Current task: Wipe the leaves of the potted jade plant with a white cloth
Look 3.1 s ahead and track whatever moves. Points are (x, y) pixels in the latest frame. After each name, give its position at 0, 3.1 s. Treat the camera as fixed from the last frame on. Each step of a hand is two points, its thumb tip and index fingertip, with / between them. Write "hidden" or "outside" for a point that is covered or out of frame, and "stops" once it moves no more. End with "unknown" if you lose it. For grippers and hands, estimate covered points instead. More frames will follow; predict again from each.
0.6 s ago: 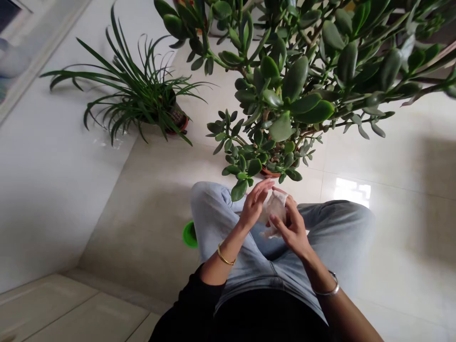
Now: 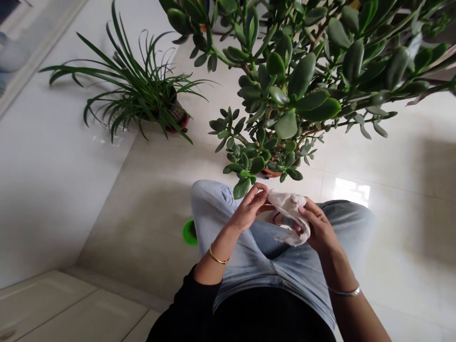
white cloth: (289, 211) (280, 182)
left hand: (270, 193)/(266, 195) (276, 169)/(275, 171)
right hand: (298, 207)/(293, 205) (275, 193)/(281, 178)

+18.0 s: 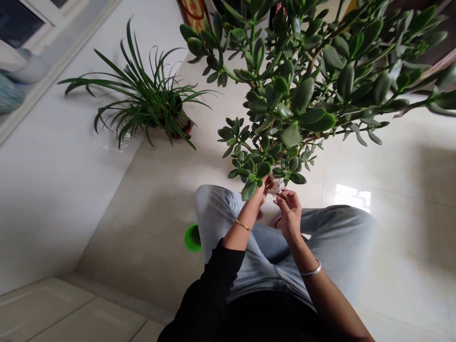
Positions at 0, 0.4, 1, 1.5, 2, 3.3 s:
left hand: (271, 171)/(269, 173) (267, 175)/(266, 178) (274, 175)/(274, 177) (285, 178)/(280, 172) (284, 175)/(282, 170) (282, 175)/(281, 169)
right hand: (277, 197)/(282, 196) (285, 198)/(292, 202) (290, 195)/(294, 196) (287, 184)/(286, 180) (289, 182)/(288, 180) (288, 180)/(288, 177)

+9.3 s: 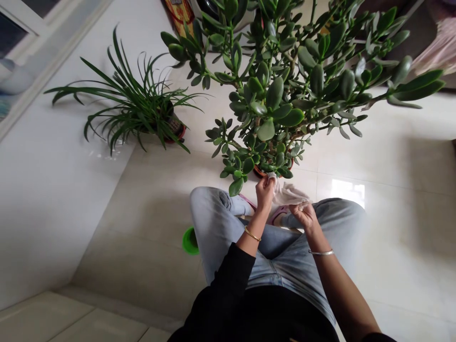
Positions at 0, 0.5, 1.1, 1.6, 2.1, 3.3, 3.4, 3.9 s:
white cloth: (288, 194) (292, 194) (294, 185) (287, 174) (286, 175) (293, 178) (294, 179) (297, 183)
left hand: (274, 177)/(275, 179) (267, 188)/(267, 186) (277, 187)/(278, 189) (282, 175)/(282, 176) (280, 170)/(280, 170) (285, 173)/(281, 173) (287, 175)/(282, 174) (287, 185)/(282, 180)
right hand: (296, 188)/(289, 186) (311, 189)/(298, 185) (300, 184)/(298, 177) (291, 178)/(287, 172) (287, 179)/(288, 177) (290, 173)/(289, 173) (291, 173)/(290, 174) (299, 178)/(296, 177)

